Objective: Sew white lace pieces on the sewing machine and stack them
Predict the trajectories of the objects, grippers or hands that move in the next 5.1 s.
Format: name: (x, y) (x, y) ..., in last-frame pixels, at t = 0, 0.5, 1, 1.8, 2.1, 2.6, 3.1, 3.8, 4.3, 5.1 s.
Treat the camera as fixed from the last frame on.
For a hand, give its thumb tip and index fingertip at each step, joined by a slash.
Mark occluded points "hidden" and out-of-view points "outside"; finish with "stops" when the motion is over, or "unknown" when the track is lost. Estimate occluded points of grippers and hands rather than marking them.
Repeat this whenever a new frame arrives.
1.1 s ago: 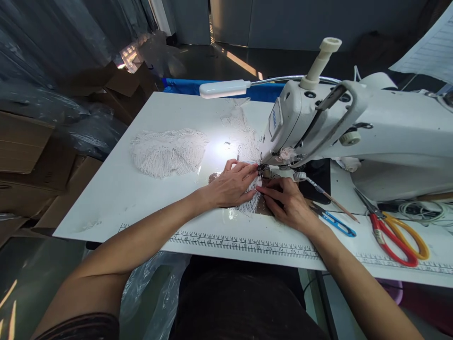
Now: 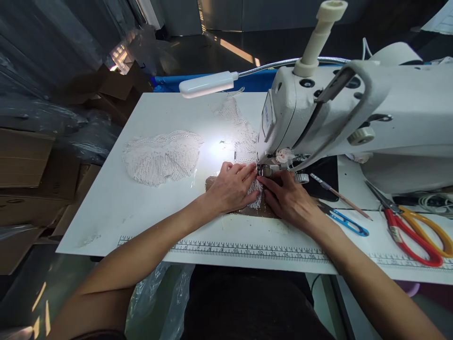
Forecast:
white lace piece: (253, 189) (252, 182) (253, 183) (254, 182) (254, 174) (253, 175) (253, 175) (251, 172) (248, 166) (245, 160)
left hand: (259, 192)/(258, 175) (259, 183)/(256, 168) (251, 198)/(248, 197) (254, 182)/(257, 180) (250, 190)/(254, 190) (254, 195)/(251, 197) (253, 196)/(251, 198) (251, 206)/(253, 203) (251, 205)/(254, 196) (255, 202)/(256, 184)
right hand: (266, 192)/(258, 181) (271, 196)/(261, 181) (277, 192)/(266, 185) (266, 190)/(260, 184) (267, 201)/(256, 200) (268, 208)/(252, 202) (268, 193)/(257, 183) (268, 196)/(256, 187) (268, 192)/(256, 182) (268, 192)/(257, 181)

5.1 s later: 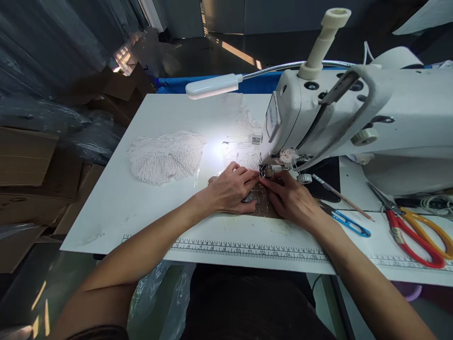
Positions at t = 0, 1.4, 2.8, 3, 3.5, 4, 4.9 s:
white lace piece: (247, 161) (245, 149) (248, 156) stops
white lace piece: hidden hidden (232, 187) (234, 189) (258, 238) (257, 204) (265, 196)
left hand: (257, 202)/(258, 184) (258, 191)/(255, 163) (215, 172)/(217, 172) (219, 177)/(217, 180) (247, 236)/(235, 230) (249, 196)/(248, 182) (252, 222)/(260, 200)
right hand: (270, 192)/(259, 181) (277, 192)/(273, 175) (267, 199)/(258, 194) (267, 202)/(256, 197) (277, 248)/(270, 249) (268, 191)/(264, 188) (281, 180)/(282, 176)

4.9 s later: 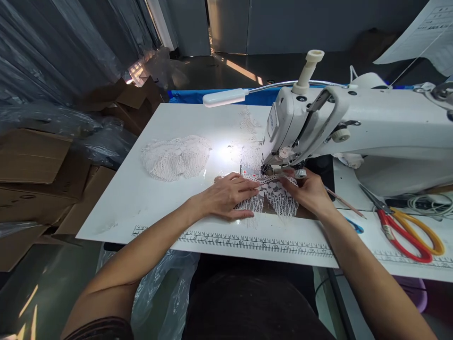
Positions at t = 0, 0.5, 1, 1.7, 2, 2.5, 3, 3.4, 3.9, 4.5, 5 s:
white lace piece: (266, 194) (255, 199) (244, 196) (244, 197) (244, 198) (243, 197) (245, 203) (247, 203) (252, 210) stops
left hand: (254, 216)/(262, 196) (252, 193)/(247, 173) (243, 189)/(237, 172) (245, 190)/(238, 169) (245, 191)/(239, 171) (240, 188)/(237, 172) (241, 200)/(241, 181) (249, 191)/(240, 192) (258, 201)/(262, 181) (264, 198)/(265, 176) (267, 203)/(268, 174)
right hand: (280, 179)/(282, 176) (268, 185)/(263, 183) (263, 193)/(254, 181) (268, 204)/(253, 196) (267, 206)/(253, 199) (266, 205)/(252, 199) (267, 202)/(254, 196) (271, 188)/(261, 181) (263, 192)/(257, 179) (263, 199)/(259, 185) (264, 193)/(268, 194)

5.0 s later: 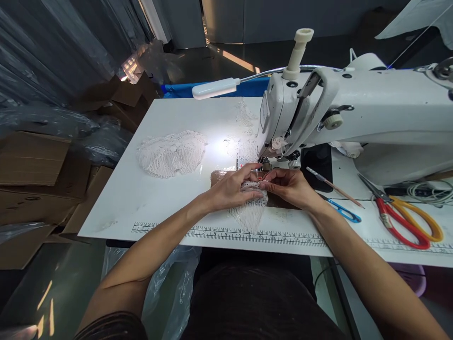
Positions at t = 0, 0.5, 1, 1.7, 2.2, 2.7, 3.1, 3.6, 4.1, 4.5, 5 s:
white lace piece: (249, 204) (250, 202) (252, 203) (246, 199) (245, 200) (246, 201) (238, 193) (243, 188) stops
left hand: (263, 196)/(264, 167) (258, 189)/(261, 164) (257, 190)/(265, 167) (253, 182)/(250, 161) (253, 181)/(251, 161) (255, 183)/(252, 161) (250, 174)/(253, 160) (241, 221)/(241, 208) (241, 201)/(242, 202) (246, 209)/(247, 206) (247, 211)/(250, 208)
right hand: (260, 186)/(265, 187) (262, 185)/(262, 175) (262, 183)/(263, 176) (250, 193)/(254, 191) (251, 189)/(253, 191) (253, 185)/(259, 189) (263, 184)/(261, 181) (265, 193)/(252, 184) (261, 187)/(250, 176) (264, 188)/(252, 176) (266, 192)/(249, 183)

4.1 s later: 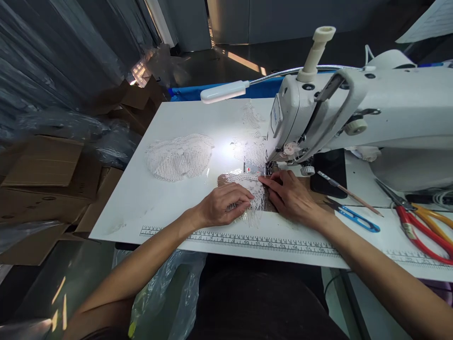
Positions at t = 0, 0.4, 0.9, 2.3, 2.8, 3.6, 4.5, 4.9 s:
white lace piece: (248, 191) (250, 192) (249, 192) (248, 189) (250, 192) (249, 196) (255, 214) (255, 214)
left hand: (250, 207)/(251, 207) (254, 214)/(256, 211) (256, 217)/(259, 214) (255, 217)/(257, 213) (264, 212)/(261, 198) (252, 179)/(244, 179) (269, 211)/(270, 184) (267, 203)/(270, 183)
right hand: (270, 192)/(259, 180) (274, 192)/(261, 180) (275, 197)/(257, 187) (274, 203)/(259, 196) (275, 203)/(259, 196) (274, 200)/(260, 196) (268, 200)/(263, 178) (271, 206)/(264, 177)

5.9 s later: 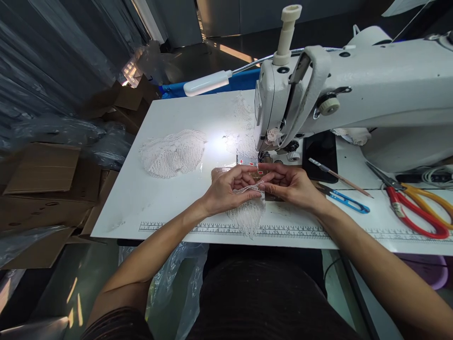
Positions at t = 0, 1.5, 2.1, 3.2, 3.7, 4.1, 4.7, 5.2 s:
white lace piece: (247, 207) (248, 190) (252, 192) (250, 184) stops
left hand: (261, 199)/(259, 173) (251, 171)/(252, 174) (256, 185)/(255, 173) (257, 177)/(261, 165) (257, 177)/(261, 166) (257, 178)/(260, 165) (257, 177)/(260, 169) (257, 171)/(259, 163)
right hand: (261, 188)/(255, 167) (266, 197)/(253, 189) (267, 189)/(255, 186) (268, 186)/(255, 175) (268, 186)/(255, 175) (267, 186)/(255, 176) (267, 185)/(256, 175) (266, 182)/(258, 170)

